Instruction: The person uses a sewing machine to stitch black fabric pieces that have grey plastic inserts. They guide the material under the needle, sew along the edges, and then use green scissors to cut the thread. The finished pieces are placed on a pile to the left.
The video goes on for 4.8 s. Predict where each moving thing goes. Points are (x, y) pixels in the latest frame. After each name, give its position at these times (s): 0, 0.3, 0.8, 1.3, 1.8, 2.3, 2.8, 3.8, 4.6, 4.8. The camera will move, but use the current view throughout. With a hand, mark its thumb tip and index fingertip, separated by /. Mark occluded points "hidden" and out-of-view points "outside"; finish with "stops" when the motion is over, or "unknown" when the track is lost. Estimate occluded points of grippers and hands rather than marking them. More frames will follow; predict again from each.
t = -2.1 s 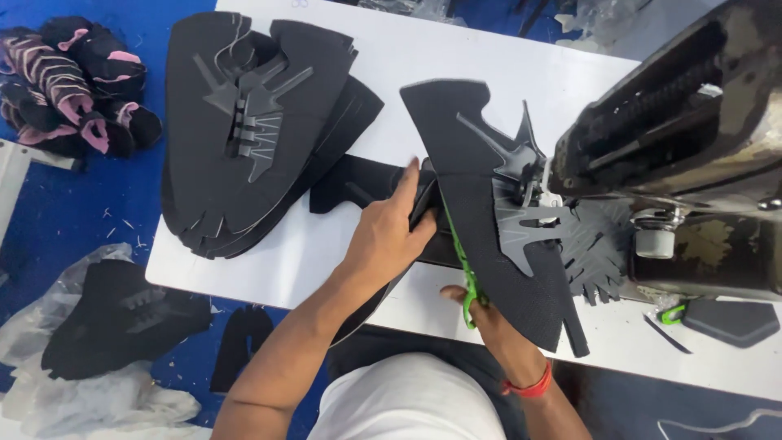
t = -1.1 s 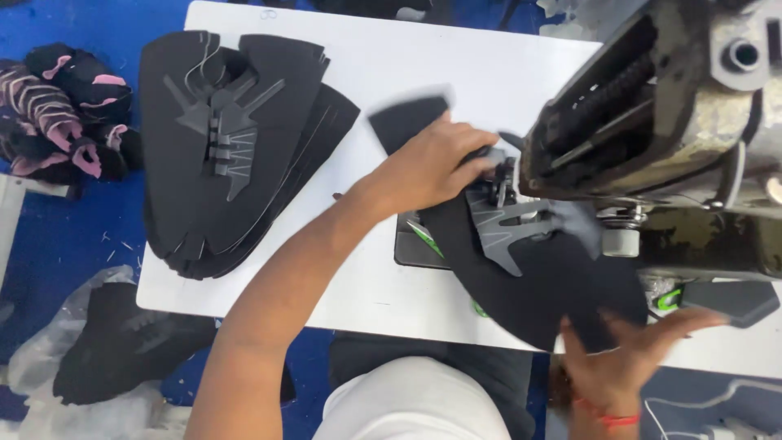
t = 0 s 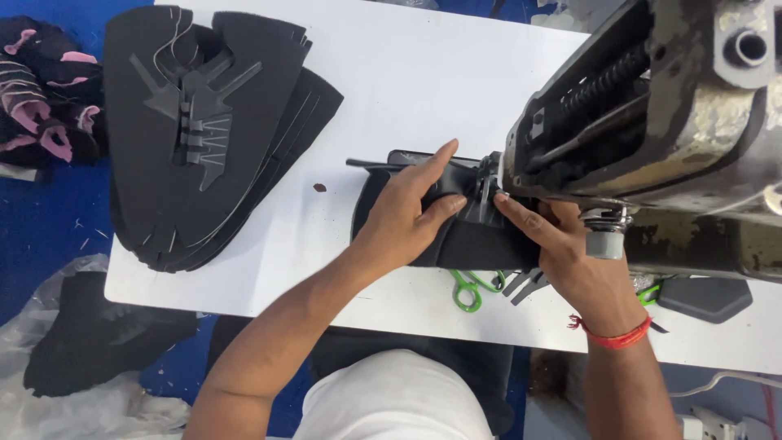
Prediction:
black shoe upper with grey inserts: (464, 220) (468, 210) (475, 202) (474, 208) (482, 205) (481, 199) (475, 199) stops
left hand: (463, 200)/(454, 141) (468, 175)/(476, 112) (494, 155)/(529, 128) (525, 147)/(544, 133) (462, 210)/(442, 141) (473, 216)/(463, 138) (471, 209)/(473, 143) (468, 179)/(453, 166) (476, 191)/(450, 200) (473, 193)/(448, 201)
right hand: (550, 224)/(499, 194) (547, 232)/(502, 196) (523, 246)/(499, 206) (518, 248)/(500, 209) (556, 217)/(553, 206) (505, 241)/(505, 225) (500, 219)/(501, 199) (501, 219)/(501, 207) (495, 217)/(502, 215) (496, 222)/(496, 210)

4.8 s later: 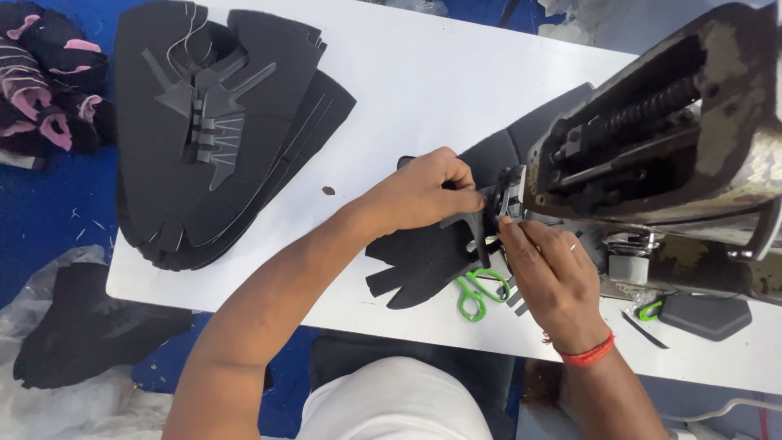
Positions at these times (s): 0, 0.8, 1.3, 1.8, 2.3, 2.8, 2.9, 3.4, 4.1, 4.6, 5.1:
black shoe upper with grey inserts: (483, 213) (483, 208) (485, 206) (488, 208) (492, 219) (491, 209) (490, 205) (492, 203) (493, 217) (485, 219) (503, 231)
left hand: (482, 203)/(456, 209) (494, 226)/(454, 200) (490, 223)/(476, 182) (494, 213)/(484, 181) (505, 234)/(477, 183) (499, 229)/(495, 169) (494, 229)/(500, 172) (487, 229)/(507, 167) (487, 224)/(525, 153) (488, 203)/(486, 159) (479, 221)/(478, 203)
right hand: (505, 233)/(507, 222) (506, 237)/(502, 222) (509, 245)/(505, 227) (515, 247)/(502, 225) (552, 234)/(524, 212) (540, 240)/(523, 223) (533, 244)/(520, 224) (525, 243)/(519, 220) (469, 298)/(466, 279) (489, 296)/(473, 295) (551, 286)/(571, 252)

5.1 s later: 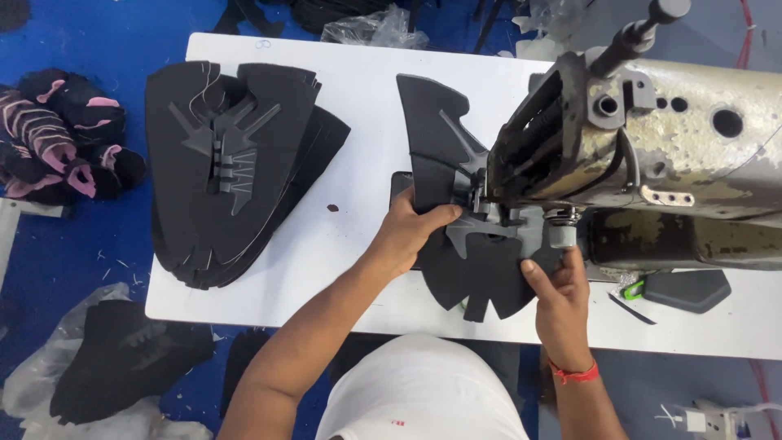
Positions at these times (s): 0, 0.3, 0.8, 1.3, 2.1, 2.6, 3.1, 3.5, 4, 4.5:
black shoe upper with grey inserts: (479, 220) (480, 222) (482, 221) (480, 219) (477, 214) (477, 208) (481, 213) (484, 217) (487, 216) (490, 239)
left hand: (456, 212)/(455, 198) (454, 214)/(453, 202) (456, 211)/(453, 201) (456, 206)/(454, 195) (481, 235)/(483, 234) (481, 228)/(482, 226) (461, 218)/(461, 200) (457, 203)/(461, 190) (464, 196)/(464, 176) (465, 184)/(466, 136)
right hand: (526, 265)/(542, 233) (530, 262)/(552, 227) (540, 254)/(574, 214) (527, 262)/(541, 239) (588, 196)/(588, 181) (596, 188)/(602, 170) (550, 255)/(556, 245) (497, 293)/(497, 283) (485, 301)/(482, 287) (466, 309)/(465, 303)

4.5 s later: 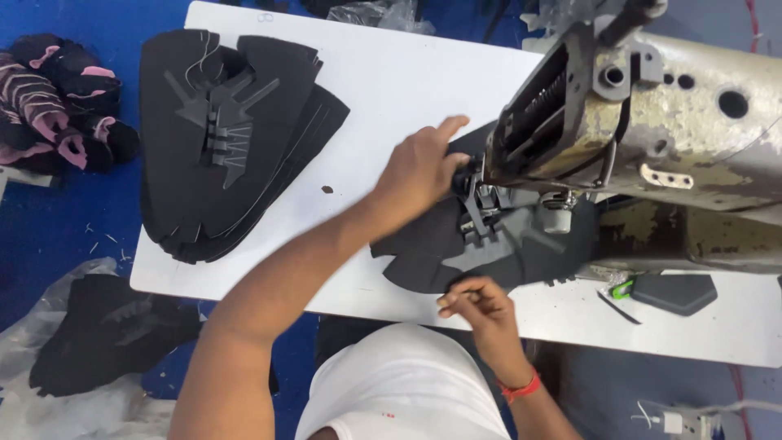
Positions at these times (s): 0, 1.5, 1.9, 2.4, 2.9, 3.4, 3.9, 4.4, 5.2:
black shoe upper with grey inserts: (483, 226) (460, 193) stops
left hand: (460, 170)/(463, 121) (451, 205)/(453, 158) (452, 205)/(454, 159) (453, 205)/(454, 159) (453, 205)/(455, 161) (451, 204)/(451, 162) (462, 204)/(448, 166) (465, 207)/(448, 164) (453, 201)/(451, 163)
right hand: (455, 296)/(454, 290) (475, 207)/(477, 200) (471, 214)/(472, 206) (476, 222)/(470, 199) (478, 214)/(475, 200) (476, 213)/(470, 202) (478, 221)/(468, 206) (491, 213)/(493, 192) (488, 215)/(472, 196)

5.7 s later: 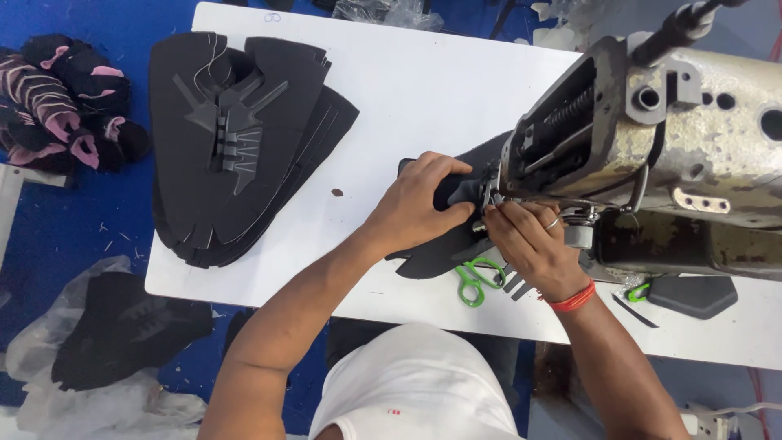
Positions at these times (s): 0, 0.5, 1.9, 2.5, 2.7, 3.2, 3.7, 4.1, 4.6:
black shoe upper with grey inserts: (475, 199) (473, 199) (475, 213) (484, 215) (481, 213) (490, 211) (492, 216) stops
left hand: (470, 211)/(466, 172) (480, 213)/(460, 174) (471, 217)/(469, 167) (471, 213)/(480, 160) (470, 207)/(489, 155) (472, 199)/(497, 147) (477, 205)/(475, 198) (476, 209)/(470, 211) (476, 210)/(474, 209)
right hand: (496, 217)/(488, 208) (499, 228)/(487, 210) (502, 219)/(506, 206) (506, 220)/(509, 205) (504, 220)/(508, 206) (445, 293)/(443, 282) (536, 246)/(553, 232) (523, 261)/(580, 216) (519, 264)/(579, 221)

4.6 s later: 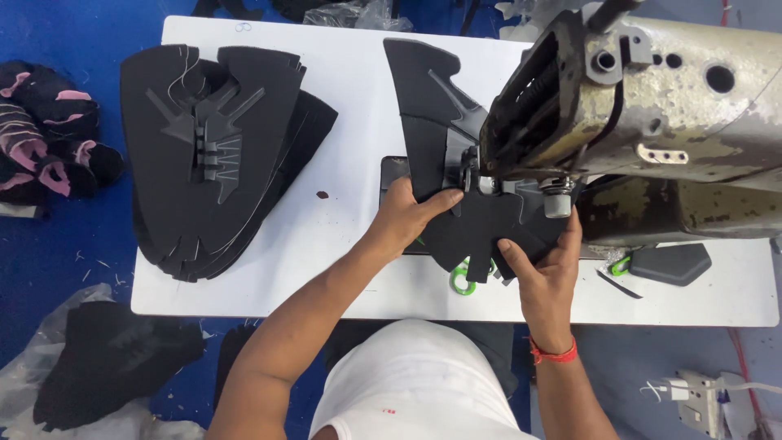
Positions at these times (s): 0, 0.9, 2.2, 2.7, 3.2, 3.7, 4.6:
left hand: (459, 195)/(457, 195) (453, 186)/(454, 185) (448, 193)/(449, 172) (475, 197)/(458, 158) (471, 198)/(463, 162) (467, 199)/(461, 163) (463, 198)/(468, 152)
right hand: (504, 243)/(557, 196) (501, 244)/(542, 205) (517, 238)/(519, 227) (511, 238)/(518, 215) (510, 239)/(547, 195) (512, 235)/(521, 211) (512, 232)/(525, 201)

